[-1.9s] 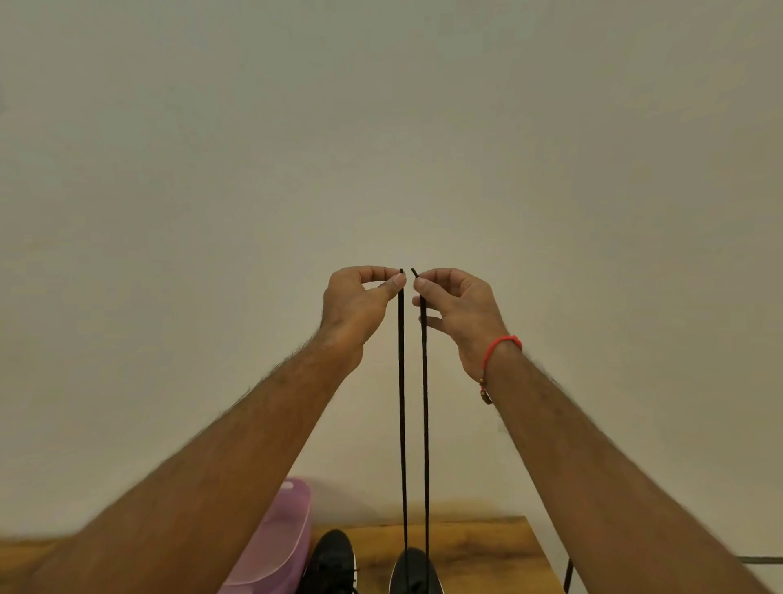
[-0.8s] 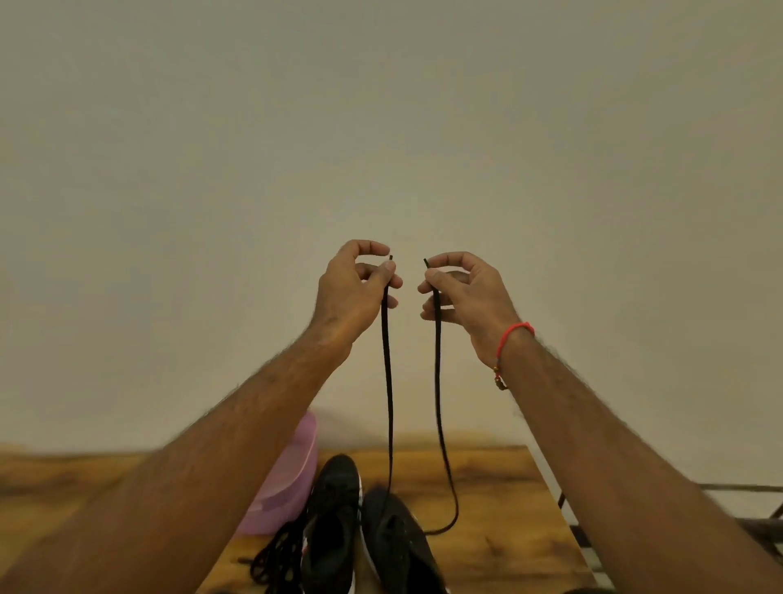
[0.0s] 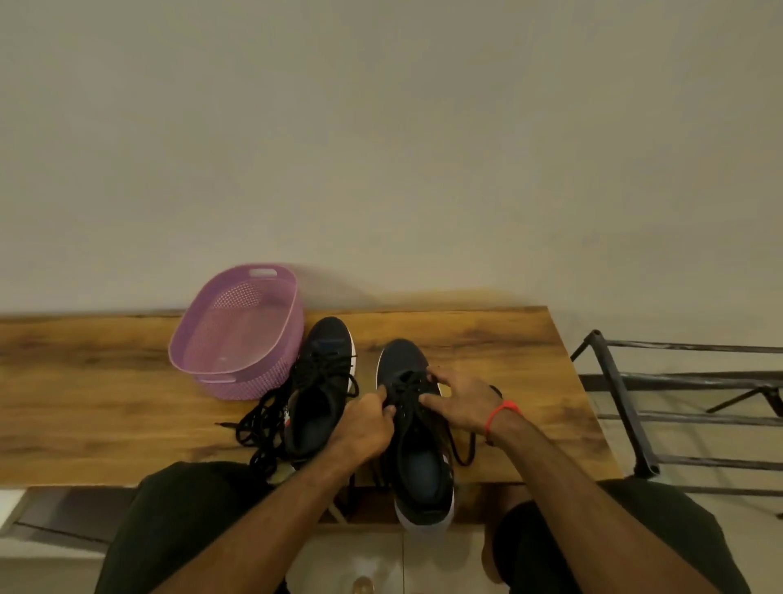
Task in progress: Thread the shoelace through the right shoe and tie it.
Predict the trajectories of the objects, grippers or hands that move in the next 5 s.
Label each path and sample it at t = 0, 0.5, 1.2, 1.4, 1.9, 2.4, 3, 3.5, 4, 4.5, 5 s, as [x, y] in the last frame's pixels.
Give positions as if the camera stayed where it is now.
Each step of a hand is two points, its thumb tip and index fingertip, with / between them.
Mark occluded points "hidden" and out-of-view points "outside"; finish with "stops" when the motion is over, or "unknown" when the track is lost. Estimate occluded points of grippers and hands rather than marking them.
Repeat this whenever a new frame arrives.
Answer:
black sneaker with white sole: [416, 431] [424, 408] stops
black shoelace: [465, 456] [462, 415] [466, 433] [466, 435] [467, 440] [468, 441] [414, 378] [376, 349] [401, 360] [396, 394] [378, 376]
left hand: [391, 404]/[396, 397] [398, 385]/[400, 378] [434, 389]/[411, 383] [416, 380]/[413, 384] [400, 381]/[412, 381] [400, 381]/[412, 383] [411, 374]/[409, 377] [315, 283]/[323, 286] [383, 327]/[388, 328] [403, 393]/[394, 391] [367, 313]/[374, 327]
right hand: [420, 394]/[423, 365] [449, 340]/[445, 328] [428, 370]/[422, 364] [423, 371]/[420, 369] [420, 379]/[421, 380] [414, 386]/[418, 384] [412, 369]/[415, 366] [406, 387]/[407, 370] stops

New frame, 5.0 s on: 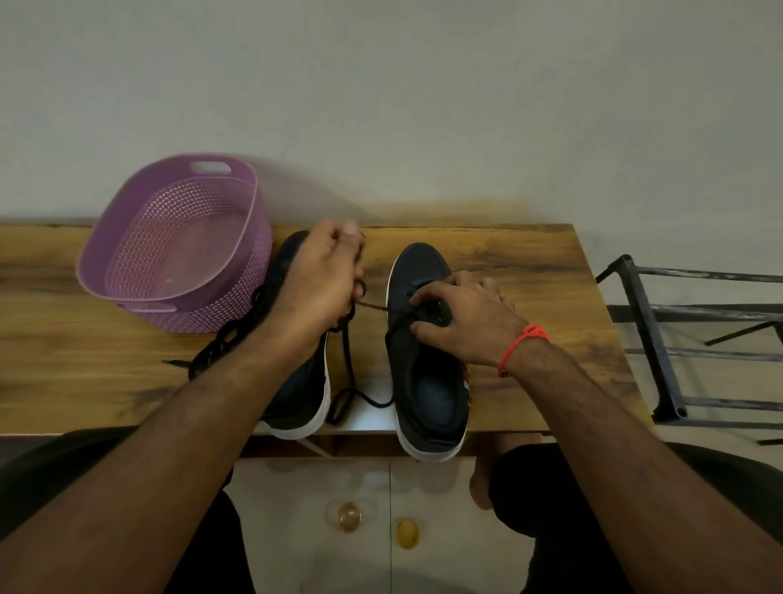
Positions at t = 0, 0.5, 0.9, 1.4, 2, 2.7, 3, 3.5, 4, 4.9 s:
black shoelace: [371, 306] [404, 293] [391, 336] [387, 381] [392, 366] [402, 293] [406, 299] [413, 275] [469, 258] [440, 301]
left hand: [355, 219]/[366, 240] [399, 270]/[387, 280] [422, 371]/[390, 395] [368, 346]/[372, 319] [401, 288]/[401, 283] [396, 264]/[403, 258] [403, 274]/[406, 268] [397, 269]/[406, 262] [404, 266]/[400, 262] [431, 302]/[430, 298]
right hand: [410, 326]/[410, 298] [409, 320]/[409, 291] [413, 322]/[411, 296] [411, 322]/[411, 296] [409, 318]/[404, 285] [409, 277]/[399, 277] [400, 285]/[400, 286] [406, 287]/[400, 257] [495, 224]/[485, 230] [435, 319]/[440, 317]

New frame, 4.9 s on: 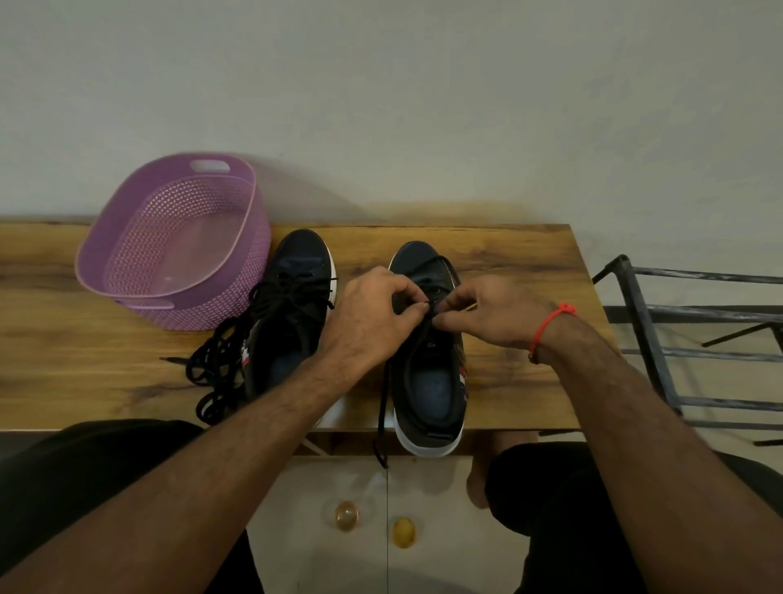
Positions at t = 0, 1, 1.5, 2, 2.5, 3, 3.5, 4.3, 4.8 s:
black shoelace: [436, 300] [443, 296] [449, 296] [448, 298] [460, 299] [450, 308] [453, 321] [471, 333] [458, 333]
left hand: [427, 301]/[426, 297] [440, 311]/[431, 306] [448, 319]/[428, 270] [441, 314]/[419, 262] [438, 313]/[417, 271] [437, 317]/[416, 275] [436, 317]/[411, 276] [436, 320]/[409, 281] [425, 301]/[411, 289]
right hand: [431, 318]/[436, 316] [447, 297]/[442, 314] [453, 301]/[460, 313] [459, 307]/[459, 303] [474, 317]/[476, 312] [453, 314]/[451, 312] [452, 321]/[451, 311] [496, 352]/[497, 348] [456, 320]/[454, 319]

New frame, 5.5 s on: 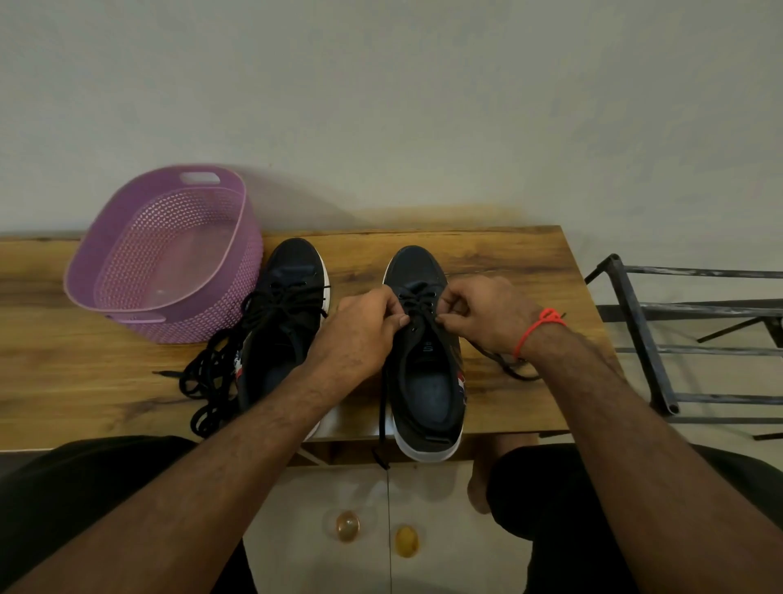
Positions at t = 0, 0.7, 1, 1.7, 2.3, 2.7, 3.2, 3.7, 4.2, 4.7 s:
black shoelace: [428, 317] [421, 310] [461, 305] [672, 19] hidden hidden hidden hidden [554, 235] [475, 329]
left hand: [408, 313]/[405, 317] [394, 307]/[405, 306] [406, 272]/[427, 295] unknown
right hand: [438, 315]/[438, 314] [438, 307]/[431, 308] [445, 253]/[432, 275] unknown

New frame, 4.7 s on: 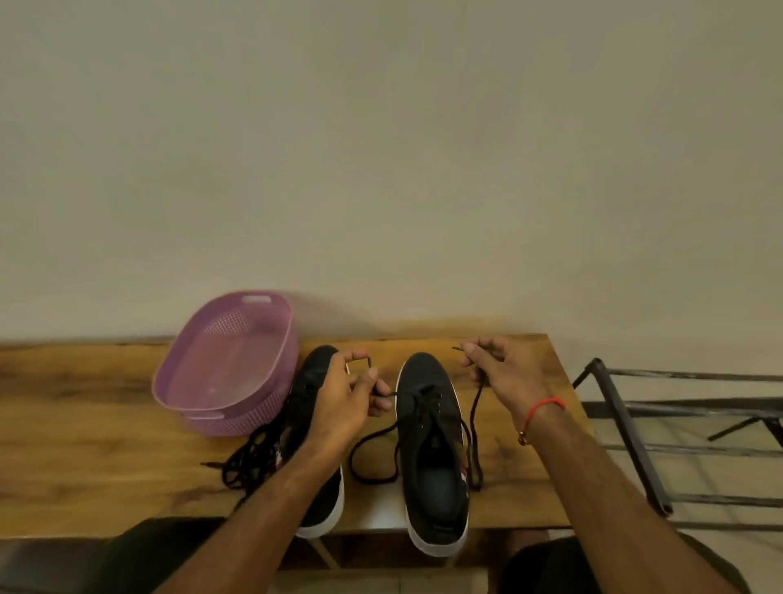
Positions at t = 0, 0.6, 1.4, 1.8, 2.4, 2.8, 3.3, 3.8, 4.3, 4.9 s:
black sneaker with white sole: [432, 451] [428, 437] [428, 444] [430, 445] [429, 446] [429, 447] [428, 447] [408, 439] [415, 445] [418, 446]
black shoelace: [472, 429] [470, 438] [418, 421] [420, 422] [430, 415] [421, 425] [419, 420] [400, 401] [375, 397] [386, 435]
left hand: [369, 371]/[367, 357] [436, 414]/[423, 413] [410, 413]/[418, 419] [410, 414]/[418, 418] [402, 416]/[411, 427] [406, 414]/[416, 423] [412, 423]/[418, 425] [394, 378]/[397, 378] [323, 332]/[334, 332] [382, 389]/[390, 399]
right hand: [468, 347]/[461, 348] [433, 387]/[433, 389] [420, 420]/[425, 425] [421, 422]/[424, 424] [437, 412]/[439, 417] [419, 425]/[427, 427] [420, 417]/[424, 423] [392, 420]/[398, 408] [407, 436]/[413, 412] [405, 433]/[409, 410]

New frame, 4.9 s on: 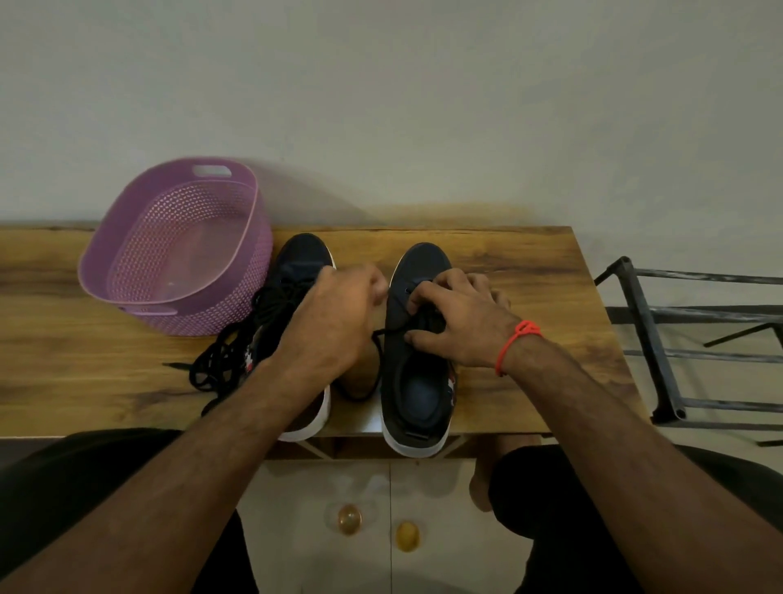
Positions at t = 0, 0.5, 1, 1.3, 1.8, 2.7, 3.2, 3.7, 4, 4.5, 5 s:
black shoelace: [379, 337] [394, 325] [377, 332] [392, 321] [381, 323] [408, 292] [446, 278] [454, 275] [414, 277] [493, 273] [392, 280]
left hand: [375, 283]/[385, 294] [413, 327]/[404, 320] [367, 245]/[385, 274] [411, 319]/[404, 311] [410, 329]/[385, 343] [405, 278]/[409, 260] [391, 265]/[392, 260] [390, 262]/[395, 248] [395, 266]/[406, 258] [390, 254]/[398, 251] [368, 239]/[385, 237]
right hand: [402, 335]/[407, 308] [406, 335]/[412, 310] [403, 334]/[410, 310] [403, 335]/[412, 309] [402, 343]/[407, 316] [408, 300]/[403, 293] [455, 243]/[450, 247] [482, 223]/[470, 232] [415, 278]/[410, 252] [484, 218]/[473, 228] [417, 319]/[436, 332]

